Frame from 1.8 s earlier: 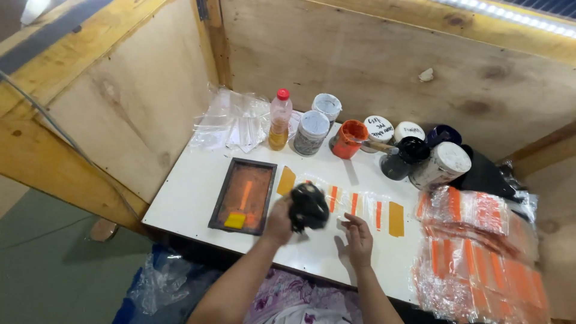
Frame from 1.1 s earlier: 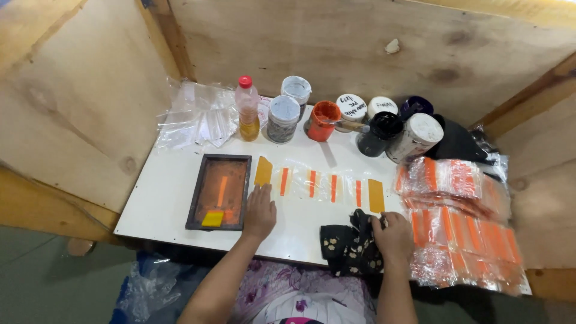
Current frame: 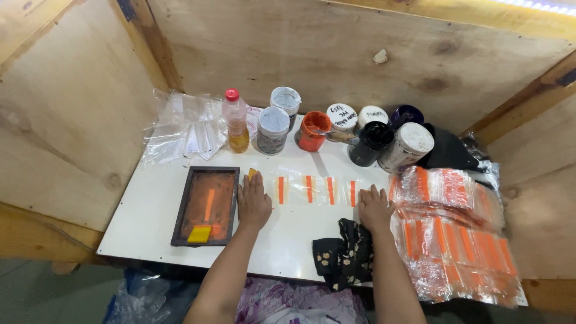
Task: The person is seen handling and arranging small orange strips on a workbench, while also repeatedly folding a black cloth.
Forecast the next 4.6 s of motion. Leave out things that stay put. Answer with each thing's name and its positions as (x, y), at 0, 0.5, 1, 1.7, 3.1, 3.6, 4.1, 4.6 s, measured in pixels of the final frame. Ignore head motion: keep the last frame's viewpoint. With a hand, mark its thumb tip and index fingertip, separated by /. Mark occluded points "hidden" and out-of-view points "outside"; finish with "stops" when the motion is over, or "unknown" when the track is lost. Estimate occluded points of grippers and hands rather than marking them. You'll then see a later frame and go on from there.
black patterned cloth: (344, 256) (347, 258) (349, 254) (284, 245) (345, 265) (343, 265) (325, 251) (329, 247)
left hand: (265, 197)/(259, 175) (276, 203)/(260, 182) (270, 210)/(253, 188) (260, 213)/(247, 189) (336, 269)/(333, 252) (336, 263)/(333, 250) (311, 235)/(304, 228) (313, 225)/(313, 225)
right hand: (362, 203)/(360, 192) (343, 235)/(349, 222) (350, 228)/(362, 219) (266, 223)/(272, 204) (347, 245)/(355, 232) (349, 247)/(354, 236) (321, 226)/(332, 215) (342, 223)/(345, 211)

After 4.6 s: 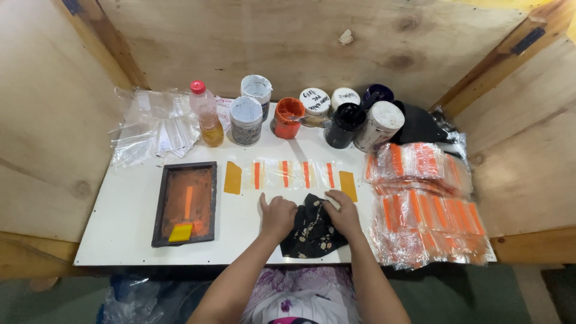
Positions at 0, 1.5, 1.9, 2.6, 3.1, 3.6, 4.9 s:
black patterned cloth: (313, 229) (336, 227) (338, 223) (336, 222) (299, 230) (301, 212) (285, 200)
left hand: (295, 210)/(296, 210) (315, 205)/(297, 188) (310, 204)/(291, 184) (300, 207)/(284, 186) (281, 208)/(270, 189) (285, 213)/(272, 193) (278, 209)/(267, 190)
right hand: (323, 204)/(325, 193) (328, 210)/(320, 192) (344, 201)/(337, 183) (332, 201)/(323, 189) (284, 204)/(278, 183) (280, 203)/(265, 195) (276, 177)/(266, 165)

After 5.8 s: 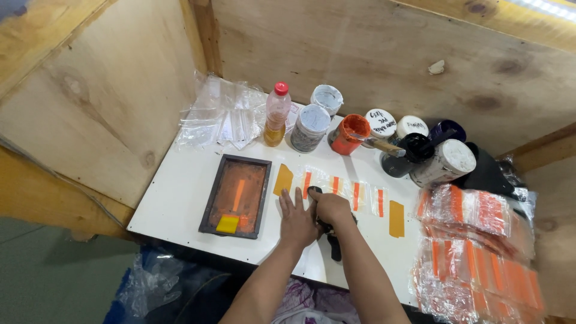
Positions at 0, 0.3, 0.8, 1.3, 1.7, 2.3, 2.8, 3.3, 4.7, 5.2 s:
black patterned cloth: (329, 229) (327, 221) (332, 210) (317, 239) (313, 244) (313, 234) (310, 234) (308, 236) (286, 216) (284, 215)
left hand: (324, 223)/(317, 198) (325, 224)/(318, 200) (322, 219)/(316, 197) (316, 200)/(318, 197) (319, 204)/(311, 202) (309, 199)/(305, 202) (313, 205)/(308, 202) (312, 207)/(307, 207) (284, 186)/(298, 190) (289, 185)/(297, 191)
right hand: (322, 209)/(307, 191) (320, 200)/(310, 183) (331, 185)/(328, 170) (329, 202)/(323, 201) (325, 203)/(321, 203) (324, 202)/(324, 196) (315, 213)/(315, 197) (314, 212)/(311, 208) (301, 214)/(298, 198) (301, 216)/(300, 196)

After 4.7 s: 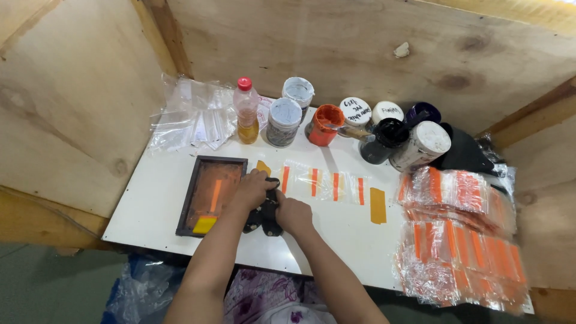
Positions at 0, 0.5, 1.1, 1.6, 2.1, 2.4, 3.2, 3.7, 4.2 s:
black patterned cloth: (265, 214) (263, 214) (260, 214) (259, 213) (258, 208) (259, 205) (264, 197) (262, 191) (263, 188)
left hand: (260, 185)/(276, 188) (265, 183)/(276, 189) (263, 186)/(274, 190) (267, 186)/(273, 187) (267, 181)/(273, 185) (268, 177)/(274, 181) (274, 171)/(276, 175) (272, 167)/(276, 163) (270, 169)/(274, 164)

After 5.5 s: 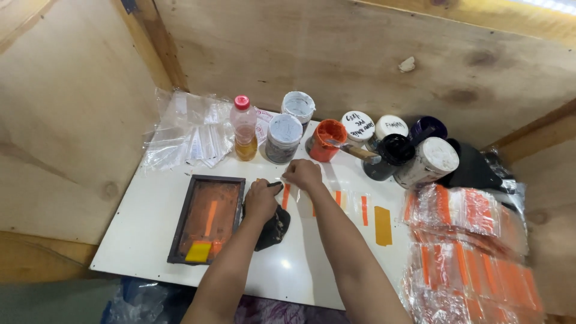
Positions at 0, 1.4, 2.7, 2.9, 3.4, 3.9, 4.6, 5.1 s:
black patterned cloth: (272, 223) (268, 258) (359, 260) (360, 262) (364, 253) (358, 264) (353, 252) (348, 242)
clear plastic sheet with orange stripes: (326, 202) (325, 202) (328, 209) (328, 209) (330, 212) (331, 223) stops
left hand: (277, 188)/(275, 188) (272, 230)/(279, 227) (338, 242)/(334, 231) (335, 248)/(326, 226) (344, 249)/(328, 225) (342, 268)/(329, 237) stops
right hand: (285, 177)/(287, 176) (295, 175)/(293, 170) (372, 228)/(372, 222) (349, 241)/(345, 216) (358, 234)/(349, 214) (341, 251)/(321, 233) (335, 233)/(324, 218) (345, 227)/(332, 204)

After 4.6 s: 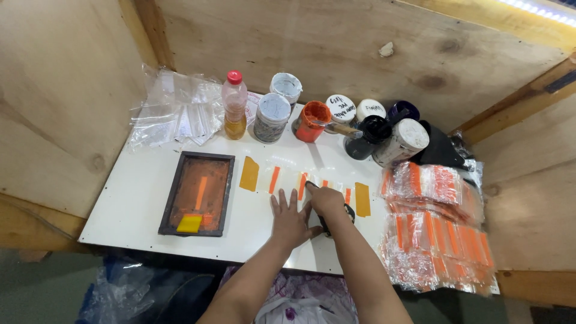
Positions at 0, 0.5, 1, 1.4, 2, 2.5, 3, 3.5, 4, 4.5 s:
black patterned cloth: (333, 216) (328, 206) (331, 226) (328, 209) (320, 229) (297, 227) (297, 225) (277, 216) (273, 217) (269, 207)
left hand: (325, 229)/(311, 201) (324, 225)/(311, 201) (323, 228)/(312, 200) (324, 226)/(311, 201) (312, 224)/(307, 199) (288, 190)/(290, 182) (291, 195)/(288, 194) (286, 193)/(290, 185) (285, 197)/(291, 193) (286, 191)/(284, 192)
right hand: (316, 199)/(306, 187) (326, 193)/(314, 174) (321, 211)/(305, 196) (325, 193)/(311, 179) (310, 205)/(298, 190) (297, 189)/(292, 190) (295, 187)/(293, 186) (291, 211)/(288, 205) (298, 210)/(294, 201) (296, 211)/(293, 198)

